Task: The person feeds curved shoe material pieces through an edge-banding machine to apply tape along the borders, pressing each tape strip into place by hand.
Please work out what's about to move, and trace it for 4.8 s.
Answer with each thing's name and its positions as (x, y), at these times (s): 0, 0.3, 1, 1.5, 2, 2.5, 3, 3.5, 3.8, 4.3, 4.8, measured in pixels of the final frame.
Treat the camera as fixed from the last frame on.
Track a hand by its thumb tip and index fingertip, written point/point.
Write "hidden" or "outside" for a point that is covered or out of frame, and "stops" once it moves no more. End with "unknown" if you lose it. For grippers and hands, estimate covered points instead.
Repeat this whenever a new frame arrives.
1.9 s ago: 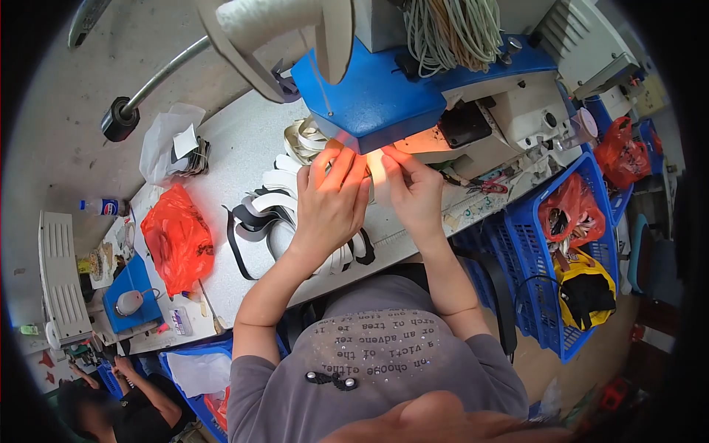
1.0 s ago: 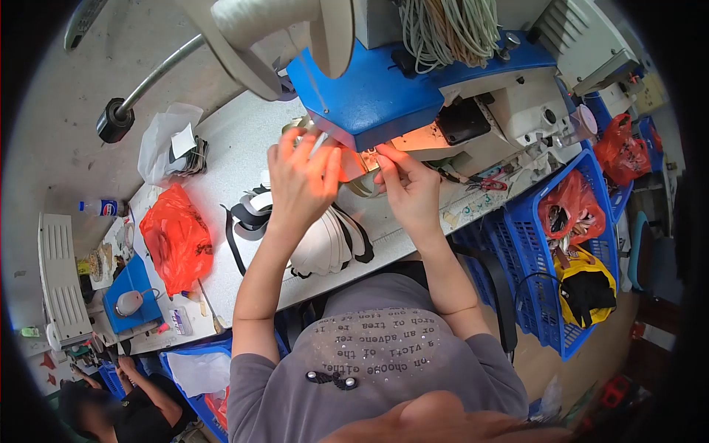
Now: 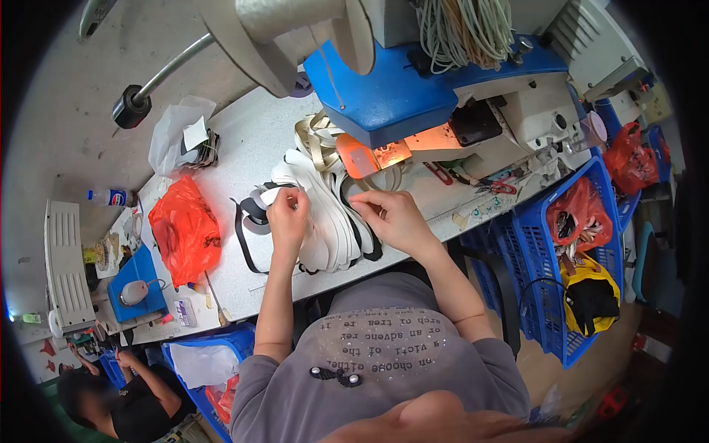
curved white shoe strip: (297, 204) (349, 198) (383, 178) (382, 173) (383, 164) (383, 161) (384, 160) (381, 163) (373, 155) (321, 142) hidden
left hand: (304, 195)/(301, 195) (371, 242)/(365, 237) (370, 192)/(372, 165) (369, 184)/(368, 156) (369, 182)/(367, 155) (369, 177)/(369, 151) (372, 177)/(369, 157) (368, 176)/(368, 154) (365, 171)/(365, 155) (311, 174)/(301, 177) (308, 201)/(303, 204)
right hand: (354, 207)/(354, 201) (355, 213)/(353, 190) (392, 163)/(390, 149) (388, 164)/(389, 146) (384, 169)/(386, 148) (394, 159)/(388, 146) (397, 154)/(392, 143) (393, 159)/(390, 145) (392, 160)/(387, 146) (386, 182)/(383, 169) (357, 204)/(355, 196)

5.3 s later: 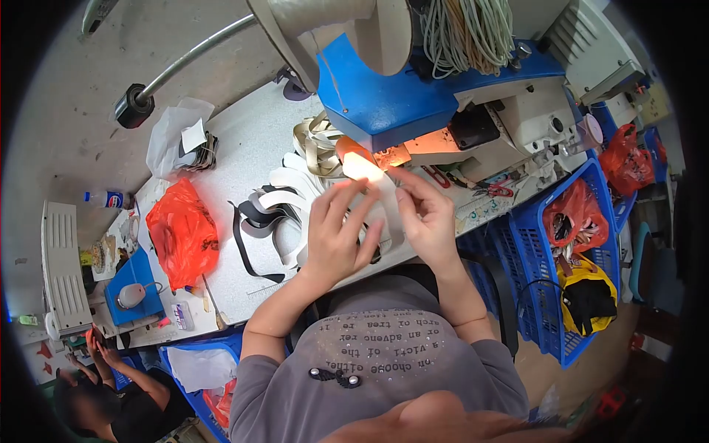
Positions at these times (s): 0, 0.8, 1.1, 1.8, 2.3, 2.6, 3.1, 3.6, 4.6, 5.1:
curved white shoe strip: (384, 197) (382, 180) (383, 177) (384, 168) (385, 162) (385, 162) (383, 168) (346, 148) hidden hidden
curved white shoe strip: hidden hidden hidden hidden hidden hidden hidden hidden (302, 200) (396, 190)
left hand: (374, 221)/(373, 193) (368, 189)/(375, 162) (368, 186)/(372, 160) (371, 183)/(370, 159) (372, 179)/(370, 157) (371, 180)/(370, 158) (368, 179)/(368, 159) (363, 172)/(363, 157) (311, 199)/(304, 191) (382, 216)/(383, 184)
right hand: (397, 194)/(390, 167) (389, 163)/(386, 149) (390, 164)/(388, 147) (389, 167)/(387, 153) (397, 158)/(391, 148) (397, 158)/(391, 147) (393, 161)/(390, 147) (393, 163)/(389, 147) (361, 207)/(359, 197) (403, 186)/(401, 164)

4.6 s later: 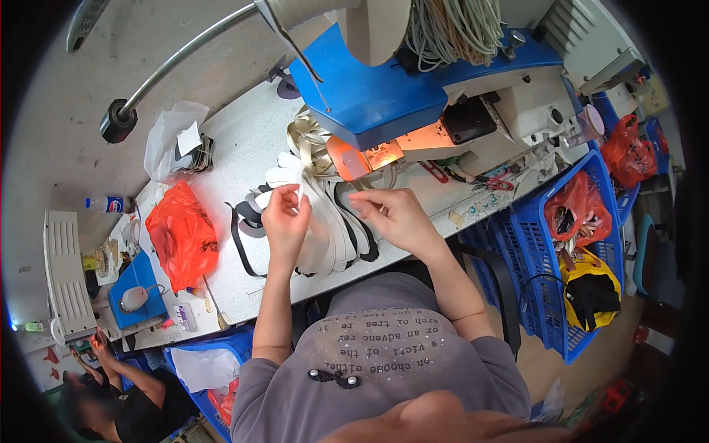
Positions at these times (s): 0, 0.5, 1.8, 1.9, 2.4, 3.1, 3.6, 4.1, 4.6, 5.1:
curved white shoe strip: (297, 199) (389, 188) (374, 177) (375, 178) (375, 168) (378, 160) (378, 159) (375, 166) (336, 150) hidden
left hand: (306, 198)/(299, 190) (375, 214)/(375, 182) (360, 192)/(365, 165) (359, 190)/(364, 164) (361, 185)/(359, 159) (364, 178)/(362, 155) (366, 179)/(361, 159) (361, 179)/(361, 157) (354, 171)/(354, 157) (311, 186)/(299, 186)
right hand: (354, 205)/(352, 195) (396, 183)/(394, 161) (379, 167)/(380, 146) (380, 167)/(381, 146) (379, 167)/(380, 144) (390, 159)/(382, 147) (390, 154)/(383, 145) (387, 158)/(383, 145) (384, 160)/(378, 146) (374, 188)/(369, 179)

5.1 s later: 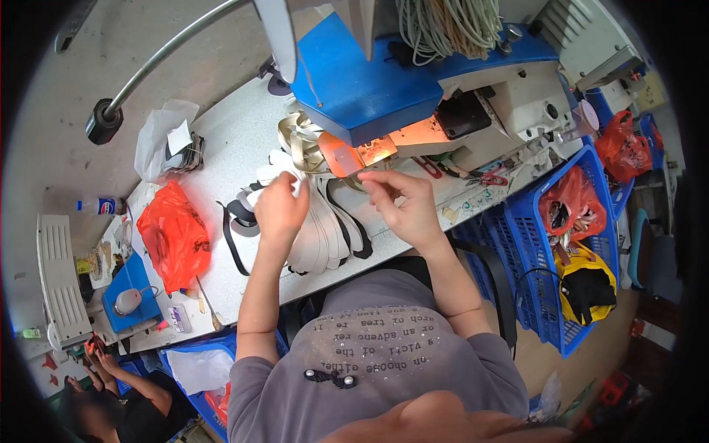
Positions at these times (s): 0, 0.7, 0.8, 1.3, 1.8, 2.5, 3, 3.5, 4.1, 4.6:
curved white shoe strip: hidden (306, 229) (329, 221) (381, 220) (367, 207) (367, 178) (369, 177) (369, 164) (371, 156) (370, 154)
left hand: (303, 184)/(291, 183) (321, 225)/(321, 207) (352, 248)/(359, 230) (374, 224)/(381, 214) (370, 231)/(376, 223) (357, 200)/(358, 164) (354, 190)/(357, 156) (360, 184)/(355, 156) (360, 178)/(356, 152) (358, 176)/(355, 151)
right hand: (367, 185)/(362, 175) (341, 204)/(334, 191) (344, 207)/(334, 185) (369, 195)/(360, 176) (362, 200)/(361, 194) (374, 162)/(370, 144) (375, 156)/(374, 142) (376, 160)/(374, 144) (382, 154)/(378, 145) (384, 150)/(378, 141)

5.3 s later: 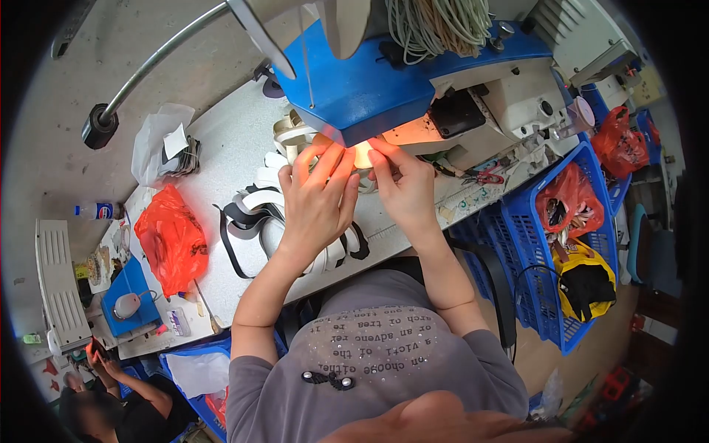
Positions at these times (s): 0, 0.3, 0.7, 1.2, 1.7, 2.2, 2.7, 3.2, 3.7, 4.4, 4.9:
curved white shoe strip: (360, 157) (319, 145) hidden hidden hidden hidden hidden hidden hidden hidden hidden
curved white shoe strip: hidden hidden hidden (279, 201) (375, 191) (364, 176) (365, 174) (363, 163) (364, 155) (365, 161) (357, 156)
left hand: (349, 178)/(348, 155) (342, 168)/(341, 151) (283, 173)/(272, 169) (284, 197)/(274, 186) (369, 228)/(372, 203) (350, 196)/(352, 163) (351, 187)/(349, 157) (356, 184)/(349, 156) (355, 177)/(349, 153) (354, 177)/(347, 152) (349, 179)/(348, 156)
right hand: (371, 155)/(369, 141) (371, 156)/(367, 142) (371, 178)/(369, 167) (350, 202)/(349, 192) (367, 174)/(366, 156) (372, 157)/(364, 141) (368, 158)/(366, 140) (368, 164)/(367, 142) (377, 153)/(370, 142) (377, 155)/(370, 138) (371, 156)/(366, 141)

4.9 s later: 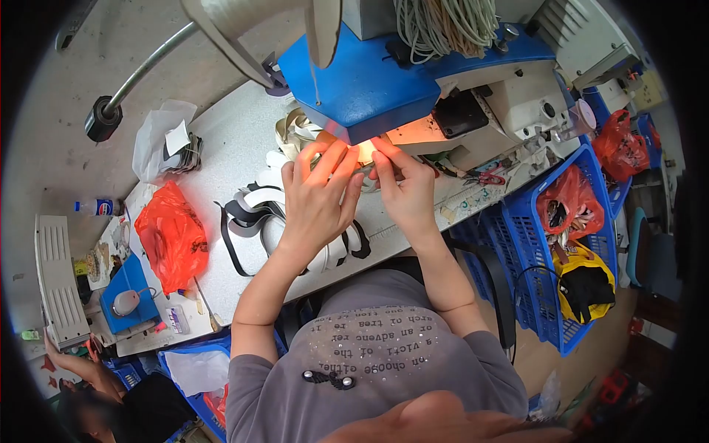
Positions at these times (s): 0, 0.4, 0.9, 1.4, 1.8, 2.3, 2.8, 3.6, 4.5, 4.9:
curved white shoe strip: (361, 155) (313, 136) hidden hidden hidden hidden hidden hidden hidden hidden
curved white shoe strip: hidden hidden (274, 200) (341, 215) (379, 186) (367, 172) (366, 160) (369, 154) (364, 154) (317, 135)
left hand: (352, 177)/(351, 154) (323, 148)/(318, 136) (296, 196)/(285, 196) (363, 259)/(374, 250) (359, 202)/(360, 170) (354, 186)/(353, 153) (353, 178)/(349, 151) (358, 173)/(352, 152) (354, 174)/(351, 155) (333, 154)/(331, 142)
right hand: (375, 155)/(370, 140) (374, 158)/(370, 142) (355, 196)/(350, 186) (346, 219)/(338, 195) (384, 177)/(378, 155) (372, 156)/(368, 140) (370, 163)/(370, 144) (380, 151)/(374, 141) (375, 154)/(371, 140) (375, 156)/(370, 142)

